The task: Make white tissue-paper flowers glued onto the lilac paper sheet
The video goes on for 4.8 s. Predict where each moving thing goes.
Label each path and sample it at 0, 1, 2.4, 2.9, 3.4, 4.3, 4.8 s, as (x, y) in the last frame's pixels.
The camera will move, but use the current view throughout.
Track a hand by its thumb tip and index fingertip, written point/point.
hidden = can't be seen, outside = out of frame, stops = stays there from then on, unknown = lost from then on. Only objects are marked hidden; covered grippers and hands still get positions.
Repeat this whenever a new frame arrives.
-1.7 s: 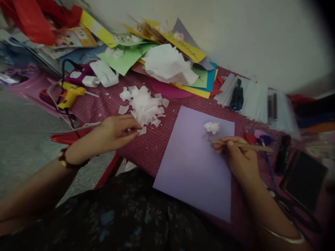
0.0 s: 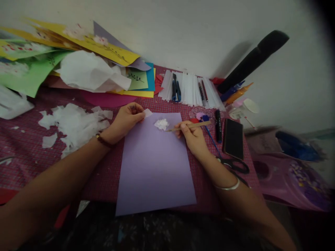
thin wooden stick: (189, 126) (193, 125) (186, 131) (187, 130) (186, 131) (181, 131) (184, 130)
small white tissue square: (148, 113) (165, 124) hidden hidden hidden hidden hidden
small white tissue square: hidden hidden hidden hidden (50, 147) (151, 121) (159, 128)
left hand: (146, 115)/(142, 113) (162, 127)/(161, 128) (158, 157)/(158, 158) (69, 166)/(75, 153) (48, 151)/(48, 152) (151, 118)/(149, 118) (158, 126)/(160, 126)
right hand: (182, 123)/(176, 128) (186, 121)/(180, 125) (178, 129)/(174, 133) (177, 130)/(173, 133) (175, 130)/(172, 134) (172, 129)/(168, 129) (177, 126)/(173, 126)

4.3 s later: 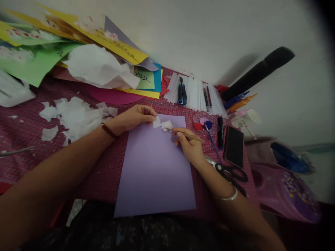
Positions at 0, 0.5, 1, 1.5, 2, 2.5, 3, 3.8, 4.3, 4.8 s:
thin wooden stick: (186, 135) (189, 134) (182, 143) (171, 147) (181, 143) (186, 138) (187, 138) (193, 134) (195, 133) (189, 131)
small white tissue square: (157, 122) (163, 129) (164, 129) hidden hidden hidden hidden hidden hidden hidden
small white tissue square: hidden hidden hidden hidden hidden hidden hidden (114, 136) (158, 122) (161, 125)
left hand: (156, 119)/(155, 119) (163, 128)/(164, 127) (161, 125)/(163, 125) (161, 121)/(161, 122) (159, 126)/(162, 125) (150, 154)/(155, 153) (65, 147)/(66, 144) (114, 134)/(116, 132) (157, 125)/(152, 123) (160, 126)/(156, 125)
right hand: (178, 132)/(172, 131) (183, 130)/(178, 130) (172, 138)/(166, 137) (168, 144)/(163, 142) (176, 141)/(170, 141) (178, 136)/(173, 138) (177, 136)/(172, 138) (186, 130)/(180, 134) (188, 128)/(181, 131) (181, 127)/(176, 130)

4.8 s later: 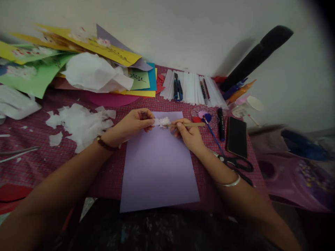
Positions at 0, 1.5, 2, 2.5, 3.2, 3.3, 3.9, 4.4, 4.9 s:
thin wooden stick: (185, 125) (177, 133) (175, 136) (188, 131) (185, 131) (182, 133) (173, 138) (185, 131) (186, 131)
small white tissue square: (157, 122) (165, 122) hidden hidden hidden hidden hidden hidden hidden
small white tissue square: (117, 145) (117, 145) (117, 145) (130, 133) (149, 115) (152, 115) (153, 123) stops
left hand: (156, 123)/(153, 122) (158, 118)/(159, 119) (127, 119)/(127, 120) (124, 152)/(120, 148) (150, 118)/(148, 121) (152, 115)/(151, 118) (152, 126)/(151, 127) (154, 125)/(151, 126) (152, 124)/(152, 116)
right hand: (177, 122)/(173, 125) (171, 131)/(164, 130) (170, 136)/(165, 134) (177, 128)/(173, 130) (176, 129)/(171, 129) (174, 131)/(168, 130) (169, 139)/(163, 136) (178, 130)/(171, 128) (180, 129)/(173, 127)

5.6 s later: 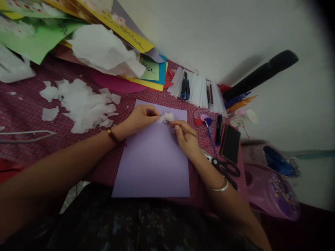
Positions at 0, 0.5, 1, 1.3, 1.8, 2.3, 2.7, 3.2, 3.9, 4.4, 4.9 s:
thin wooden stick: (182, 128) (189, 129) (193, 126) (190, 124) (193, 126) (193, 127) (185, 127) (174, 132) (195, 127) (187, 124) (188, 123)
small white tissue square: (161, 119) (158, 116) (162, 121) (165, 127) (165, 127) (167, 122) (166, 121) hidden hidden hidden hidden
small white tissue square: (128, 128) (128, 128) (128, 128) (128, 128) (128, 128) (128, 128) (128, 128) (128, 128) (131, 125) (163, 115) (164, 123)
left hand: (159, 119)/(159, 120) (157, 117)/(157, 113) (160, 120)/(160, 121) (163, 124)/(163, 121) (166, 122)/(160, 122) (162, 118)/(160, 120) (162, 118)/(161, 120) (141, 99)/(142, 98) (130, 124)/(126, 125) (161, 117)/(162, 113) (163, 120)/(163, 122)
right hand: (176, 126)/(170, 124) (184, 125)/(177, 125) (185, 122)/(179, 124) (185, 120)/(179, 122) (188, 122)/(182, 124) (186, 123)/(179, 124) (179, 124)/(173, 124) (172, 131)/(166, 130) (187, 123)/(181, 125) (181, 121)/(175, 122) (183, 119)/(177, 120)

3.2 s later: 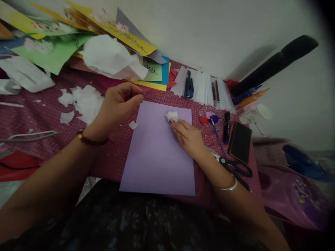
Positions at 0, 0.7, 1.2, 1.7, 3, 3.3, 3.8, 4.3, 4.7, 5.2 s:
thin wooden stick: (178, 130) (199, 125) (191, 122) (192, 121) (178, 130) (199, 125) (195, 125) (195, 126) (193, 125) (192, 134)
small white tissue square: (133, 125) (136, 125) (167, 114) (168, 122) hidden hidden hidden hidden hidden hidden
left hand: (145, 99)/(145, 98) (136, 124)/(132, 125) (165, 116)/(166, 112) (168, 119)/(168, 121) (165, 108)/(164, 108) (120, 95)/(117, 95) (114, 131)/(116, 130) (115, 123)/(113, 126) (112, 123)/(112, 128) (169, 131)/(165, 134)
right hand: (176, 130)/(170, 129) (191, 120)/(185, 124) (185, 119)/(179, 121) (186, 117)/(181, 118) (175, 132)/(167, 132) (189, 122)/(184, 123) (186, 122)/(181, 124) (185, 122)/(180, 125) (184, 123)/(179, 125) (179, 131)/(176, 131)

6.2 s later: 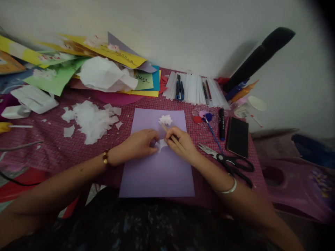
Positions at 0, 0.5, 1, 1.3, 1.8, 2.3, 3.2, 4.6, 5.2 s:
thin wooden stick: (172, 137) (193, 127) (191, 123) (190, 122) (188, 125) (177, 131) (185, 127) (189, 126) (180, 129)
small white tissue square: (162, 144) (161, 113) (160, 120) (166, 127) (168, 123) hidden hidden hidden hidden
small white tissue square: (158, 146) (158, 147) (158, 147) (158, 147) (158, 147) (158, 147) (159, 138) (166, 124) hidden
left hand: (155, 147)/(158, 142) (162, 115)/(157, 116) (159, 119)/(159, 121) (164, 124)/(167, 123) (165, 122)/(169, 120) (159, 120)/(158, 122) (158, 140)/(158, 140) (164, 122)/(166, 121) (161, 112)/(160, 115)
right hand: (168, 141)/(168, 141) (183, 121)/(179, 120) (183, 119)/(178, 123) (183, 118)/(178, 123) (180, 122)/(176, 126) (172, 130)/(168, 131) (178, 125)/(174, 127) (182, 123)/(177, 126) (173, 127)/(169, 129)

